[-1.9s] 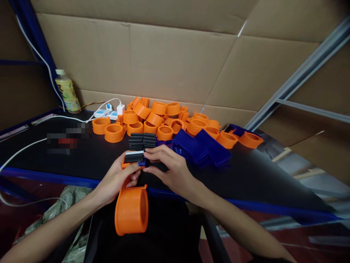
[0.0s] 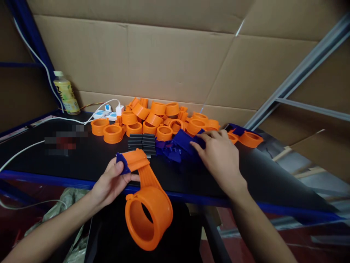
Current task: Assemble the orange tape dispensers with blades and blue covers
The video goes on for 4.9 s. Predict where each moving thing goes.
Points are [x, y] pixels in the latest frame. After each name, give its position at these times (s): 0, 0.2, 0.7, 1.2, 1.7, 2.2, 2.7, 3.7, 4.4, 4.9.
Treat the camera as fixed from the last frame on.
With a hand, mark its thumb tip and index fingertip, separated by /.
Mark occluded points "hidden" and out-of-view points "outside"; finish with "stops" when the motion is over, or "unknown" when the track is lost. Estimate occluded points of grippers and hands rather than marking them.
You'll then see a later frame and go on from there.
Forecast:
orange tape dispenser frame: [147, 201] [152, 194] [158, 184] [160, 184] [148, 194] [135, 216] [136, 214] [253, 135] [248, 140] [241, 139]
small blue end cap: [122, 164] [127, 162] [129, 158] [130, 159] [120, 178] [120, 247] [122, 242] hidden hidden hidden
blue plastic cover: [203, 140] [202, 139] [162, 158] [159, 160] [154, 183] [162, 217] [162, 215] [243, 124] [236, 128] [236, 128]
orange tape dispenser frame: [232, 137] [232, 137] [232, 137] [232, 137] [232, 137] [232, 137] [232, 137] [232, 137] [232, 137] [236, 128]
left hand: [125, 159]/[134, 154] [129, 163]/[136, 155] [136, 161]/[137, 153] [137, 163]/[137, 154] [133, 179]/[133, 154] outside/[138, 187] [144, 246]/[140, 182] [137, 162]/[149, 164] [139, 165]/[149, 171] [140, 167]/[149, 173]
right hand: [194, 140]/[199, 137] [198, 138]/[200, 141] [180, 172]/[171, 169] [177, 171]/[171, 169] [175, 218]/[164, 193] [160, 199]/[161, 193] [162, 196]/[161, 189] [249, 127]/[256, 124] [236, 132]/[238, 130] [231, 129]/[233, 127]

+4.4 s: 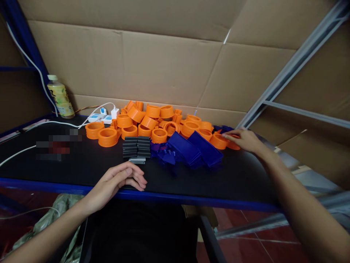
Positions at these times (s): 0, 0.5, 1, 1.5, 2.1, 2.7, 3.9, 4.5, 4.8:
orange tape dispenser frame: [219, 141] [220, 132] hidden [125, 199] [112, 222] [115, 217] [124, 211] [136, 197] [136, 197]
serrated metal blade: hidden hidden hidden hidden [136, 160] [138, 160] [135, 161] [128, 155] [128, 153]
black roller: hidden hidden hidden hidden hidden hidden hidden [138, 155] [130, 157]
left hand: [132, 168]/[143, 174] [134, 171]/[143, 176] [132, 173]/[145, 162] [120, 161]/[134, 157] [131, 178]/[140, 174] [132, 174]/[139, 170] [132, 169]/[139, 162] [131, 163]/[134, 156] [131, 164]/[134, 155]
right hand: [227, 134]/[230, 132] [223, 131]/[225, 129] [222, 130]/[224, 125] [168, 165]/[166, 158] [144, 164]/[142, 158] [145, 160]/[145, 160] [133, 150]/[132, 147] [148, 155]/[141, 151] [136, 158]/[137, 155]

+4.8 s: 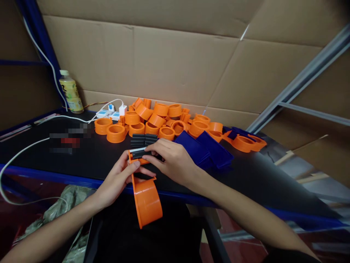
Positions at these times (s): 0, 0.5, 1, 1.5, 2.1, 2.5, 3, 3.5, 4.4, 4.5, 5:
orange tape dispenser frame: [145, 194] [131, 195] [128, 200] [128, 198] [131, 197] [128, 200] [128, 201] [136, 202] [146, 206] [145, 197] [145, 211]
serrated metal blade: [138, 150] [130, 149] [130, 152] [129, 150] [131, 150] [134, 152] [135, 152] [135, 157] [134, 169] [135, 164] [132, 156]
black roller: [140, 154] [132, 154] [134, 156] [134, 155] [133, 154] [136, 156] [136, 157] [135, 162] [140, 173] [140, 167] hidden
small blue end cap: hidden hidden hidden [171, 144] [144, 155] [147, 157] [146, 161] [147, 166] [151, 170] [149, 162] [115, 175]
left hand: [141, 161]/[143, 153] [134, 155]/[140, 159] [131, 154]/[138, 165] [132, 154]/[139, 163] [135, 153]/[140, 153] [138, 154]/[142, 157] [140, 160]/[142, 158] [143, 167]/[140, 161] [136, 191]/[140, 158] [138, 188]/[141, 157] [114, 180]/[145, 158]
right hand: [147, 155]/[147, 152] [152, 156]/[144, 151] [170, 150]/[168, 143] [174, 143]/[169, 142] [149, 159]/[148, 151] [150, 165]/[146, 151] [149, 168]/[146, 153] [153, 172]/[146, 159] [144, 228]/[148, 203] [147, 206]/[149, 201] [153, 185]/[146, 189]

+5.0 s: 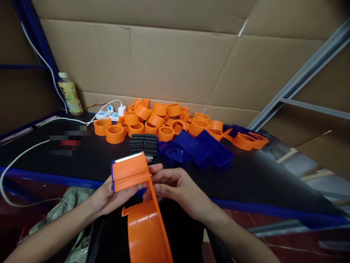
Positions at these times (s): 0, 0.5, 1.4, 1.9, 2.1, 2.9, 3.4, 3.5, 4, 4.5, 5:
orange tape dispenser frame: [143, 212] [147, 212] [157, 196] [148, 205] [137, 216] [156, 205] [256, 133] [247, 136] [236, 138] stops
serrated metal blade: [129, 156] [130, 161] [123, 174] [118, 183] [119, 212] [119, 174] hidden hidden hidden hidden hidden
small blue end cap: [113, 176] [126, 175] [125, 169] [125, 202] [124, 245] [123, 188] hidden hidden hidden hidden hidden
blue plastic cover: [215, 148] [209, 149] [154, 167] [159, 195] [164, 216] [164, 189] [255, 115] [244, 120] [232, 127] hidden hidden
orange tape dispenser frame: hidden [216, 126] [216, 126] [216, 126] [216, 126] [216, 126] [216, 126] [216, 126] [216, 126] [216, 126] [221, 120]
left hand: [111, 181]/[143, 158] [126, 179]/[144, 162] [135, 172]/[137, 162] [137, 206]/[138, 167] [141, 253]/[145, 185] [132, 189]/[135, 164] [140, 171]/[150, 165] [141, 171]/[151, 168] [143, 174]/[152, 179] [143, 173]/[152, 179] [146, 176]/[153, 183]
right hand: [151, 186]/[145, 190] [194, 139]/[200, 139] [171, 182]/[158, 172] [162, 197]/[157, 176] [160, 198]/[161, 191] [176, 216]/[171, 185] [262, 127]/[271, 126] [254, 128]/[263, 128] [237, 131]/[242, 129] [221, 128]/[223, 121] [222, 123]/[224, 116]

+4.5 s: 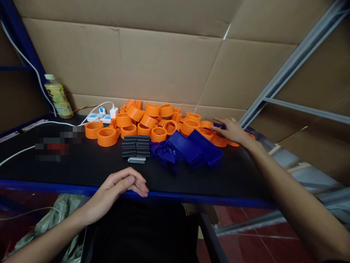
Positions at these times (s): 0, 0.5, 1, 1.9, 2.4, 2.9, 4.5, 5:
orange tape dispenser frame: [206, 126] [209, 120] [209, 122] [208, 121] [210, 122] [209, 120] [214, 122] [213, 117]
right hand: [212, 127]/[213, 121] [212, 122]/[213, 116] [210, 122]/[211, 116] [207, 125]/[208, 117] [215, 116]/[214, 116] [215, 118]/[219, 116] [219, 119]/[223, 118] [218, 111]/[218, 114]

